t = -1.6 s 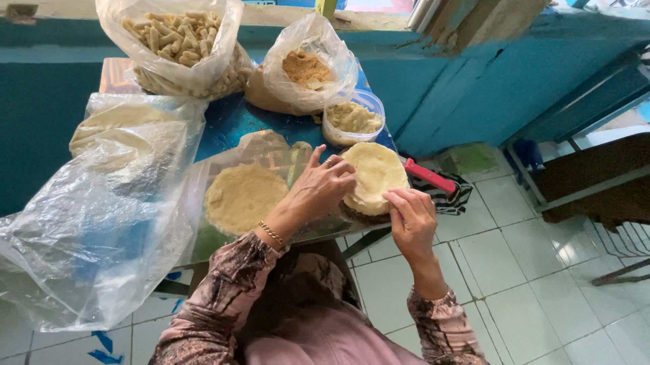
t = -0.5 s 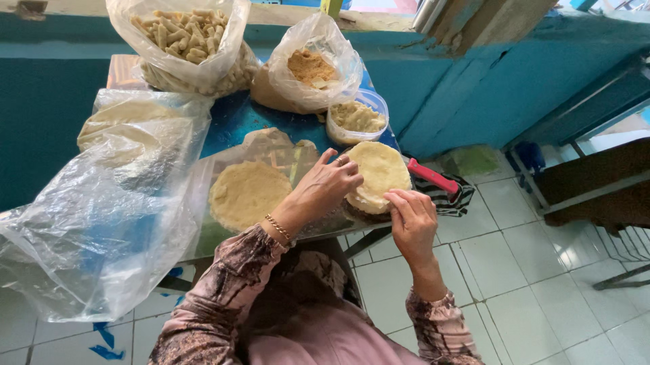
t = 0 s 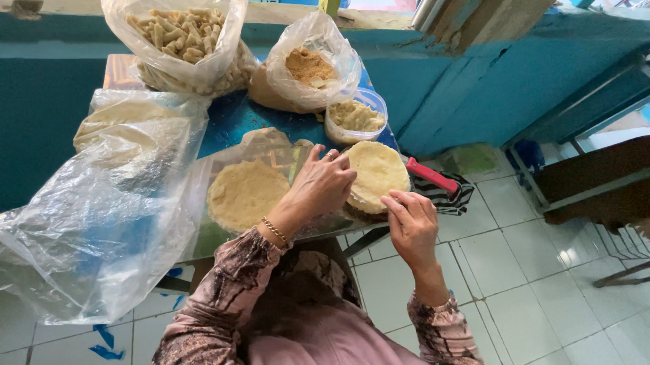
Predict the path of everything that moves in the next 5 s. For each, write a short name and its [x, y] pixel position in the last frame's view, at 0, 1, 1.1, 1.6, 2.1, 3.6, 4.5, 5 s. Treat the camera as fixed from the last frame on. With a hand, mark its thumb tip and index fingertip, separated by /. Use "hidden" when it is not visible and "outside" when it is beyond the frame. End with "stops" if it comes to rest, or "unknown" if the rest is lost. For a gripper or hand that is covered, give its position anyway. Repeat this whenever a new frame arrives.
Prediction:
thin round pastry wrapper: hidden hidden hidden hidden hidden [255, 193] [271, 198] [307, 206]
left hand: [348, 182]/[344, 184] [230, 203]/[215, 186] [223, 209]/[208, 193] [223, 198]/[212, 183] [217, 189]/[224, 188] [232, 212]/[234, 203] [231, 215]/[239, 204] [223, 203]/[228, 195]
right hand: [390, 208]/[385, 197] [323, 214]/[322, 200] [289, 221]/[284, 208] [244, 205]/[241, 188] [238, 188]/[243, 183] [269, 198]/[272, 195] [295, 198]/[283, 185] [337, 180]/[340, 179]

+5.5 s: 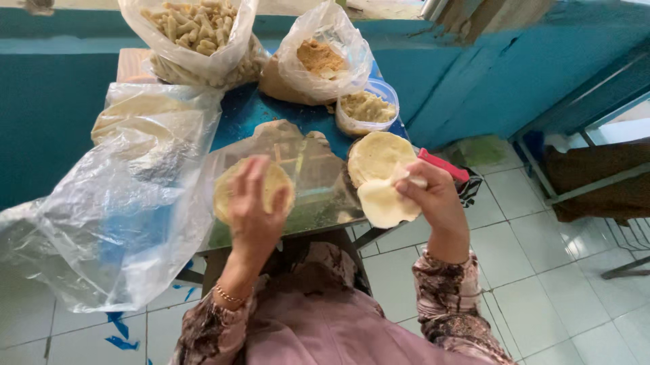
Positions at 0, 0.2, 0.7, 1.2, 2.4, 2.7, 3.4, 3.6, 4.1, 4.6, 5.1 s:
stack of round yellow pastry wrappers: [254, 190] [255, 193] [255, 193] [255, 193] [247, 194] [251, 191] [254, 196] [254, 196] [255, 197] [272, 202] [273, 218]
thin round pastry wrapper: [388, 201] [387, 245] [414, 124] [387, 162] [383, 166] stops
thin round pastry wrapper: hidden hidden hidden hidden hidden hidden hidden hidden hidden [285, 200] [303, 205]
left hand: [284, 188]/[264, 159] [375, 241]/[386, 217] [397, 130]/[395, 130] [358, 181]/[362, 178] [236, 230]/[210, 207] [250, 208]/[253, 200] [254, 212]/[257, 207] [254, 213]/[256, 209] [256, 214]/[256, 211] [271, 220]/[273, 209] [261, 228]/[263, 207]
right hand: [400, 182]/[402, 173] [410, 234]/[410, 231] [434, 139]/[435, 133] [408, 191]/[400, 178] [260, 227]/[255, 207] [269, 213]/[265, 202] [271, 215]/[270, 207] [272, 219]/[271, 208] [277, 204]/[275, 202] [293, 182]/[295, 181] [303, 177]/[302, 177]

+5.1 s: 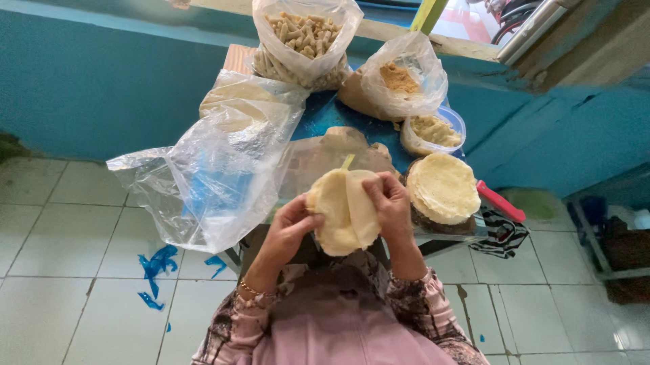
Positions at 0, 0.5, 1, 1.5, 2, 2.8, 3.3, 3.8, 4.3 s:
stack of round yellow pastry wrappers: [333, 211] [349, 182] [348, 189] [347, 185] [347, 185] [347, 185] [350, 190] [346, 188] [346, 186]
thin round pastry wrapper: [362, 206] [423, 193] [426, 230] [383, 231] [479, 154] [449, 186] stops
left hand: [320, 218]/[325, 199] [320, 182]/[325, 169] [375, 212]/[367, 178] [377, 217]/[381, 219] [454, 166]/[456, 168] [402, 212]/[416, 200] [330, 191]/[315, 177] [322, 193]/[319, 189] [319, 195]/[307, 179]
right hand: [367, 181]/[364, 181] [457, 179]/[454, 179] [430, 216]/[424, 216] [405, 232]/[404, 224] [487, 184]/[485, 175] [462, 221]/[456, 206] [367, 214]/[370, 201] [333, 215]/[339, 201] [340, 202]/[340, 199]

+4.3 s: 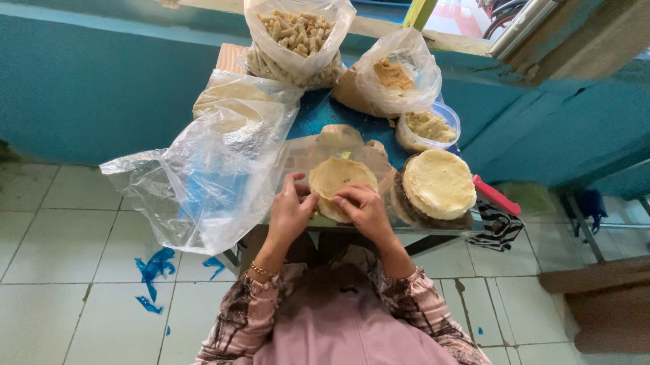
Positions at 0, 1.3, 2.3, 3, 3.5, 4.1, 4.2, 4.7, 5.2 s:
stack of round yellow pastry wrappers: [342, 185] [352, 187] [349, 206] [328, 189] [335, 193] [323, 189] stops
thin round pastry wrapper: hidden hidden [362, 193] [389, 195] [441, 208] [482, 168] [483, 154] [440, 183] [438, 185]
left hand: [316, 194]/[303, 178] [343, 190]/[344, 184] [348, 205]/[346, 199] [308, 179]/[306, 180] [339, 190]/[331, 163] [469, 161]/[468, 157] [468, 149]/[470, 147] [418, 197]/[428, 196] [432, 156]/[430, 155]
right hand: [337, 201]/[336, 197] [347, 187]/[357, 187] [357, 192]/[362, 188] [416, 174]/[429, 176] [453, 194]/[457, 199] [512, 166]/[514, 166] [508, 164]/[510, 158] [464, 213]/[460, 201] [461, 214]/[458, 202]

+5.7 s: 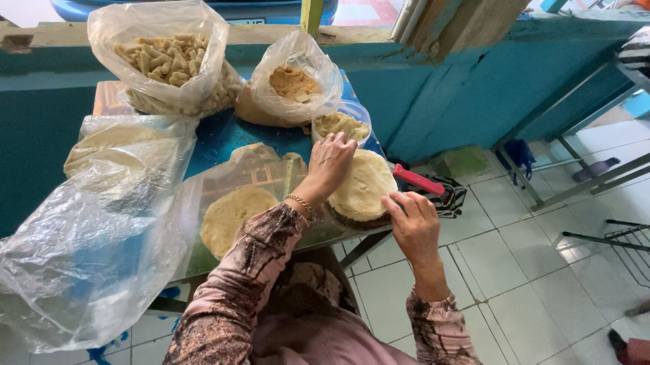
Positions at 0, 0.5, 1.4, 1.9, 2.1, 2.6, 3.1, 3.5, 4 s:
stack of round yellow pastry wrappers: [238, 219] [238, 219] [238, 219] [239, 223] [240, 224] [246, 215] [257, 226] [246, 241] [254, 247]
left hand: [347, 153]/[350, 149] [350, 145]/[350, 146] [315, 215]/[323, 194] [227, 252]/[219, 245] [254, 269]/[252, 260] [249, 217]/[240, 211] [255, 227]/[252, 219] [237, 239]/[235, 233] [258, 241]/[255, 233]
right hand: [392, 209]/[385, 197] [391, 206]/[383, 194] [396, 203]/[387, 194] [252, 253]/[251, 244] [260, 246]/[260, 241] [270, 198]/[266, 198] [278, 194]/[287, 193] [298, 194]/[306, 195] [315, 208]/[290, 199]

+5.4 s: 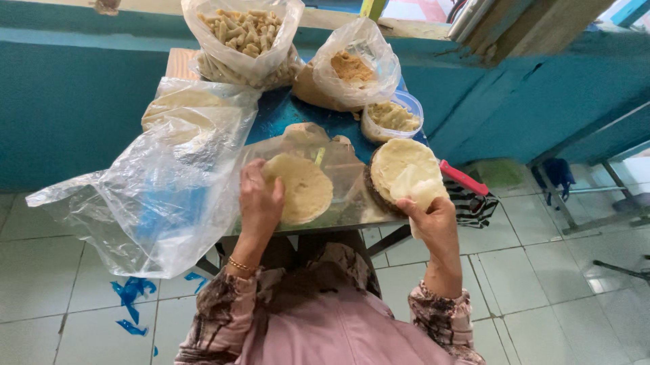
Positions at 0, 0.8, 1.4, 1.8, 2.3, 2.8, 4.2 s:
stack of round yellow pastry wrappers: [298, 189] [299, 180] [299, 180] [299, 180] [299, 180] [299, 180] [285, 185]
thin round pastry wrapper: [418, 188] [432, 148] [427, 166] [441, 128] [411, 166] [410, 169] [404, 172]
left hand: [275, 176]/[262, 162] [431, 129]/[429, 129] [420, 155]/[416, 157] [436, 115]/[434, 118] [393, 185]/[396, 183] [388, 192]/[390, 190] [282, 211]/[286, 200]
right hand: [402, 202]/[403, 196] [453, 136]/[456, 131] [452, 170]/[454, 168] [469, 122]/[469, 122] [432, 191]/[430, 186] [429, 202]/[425, 192] [299, 214]/[301, 197]

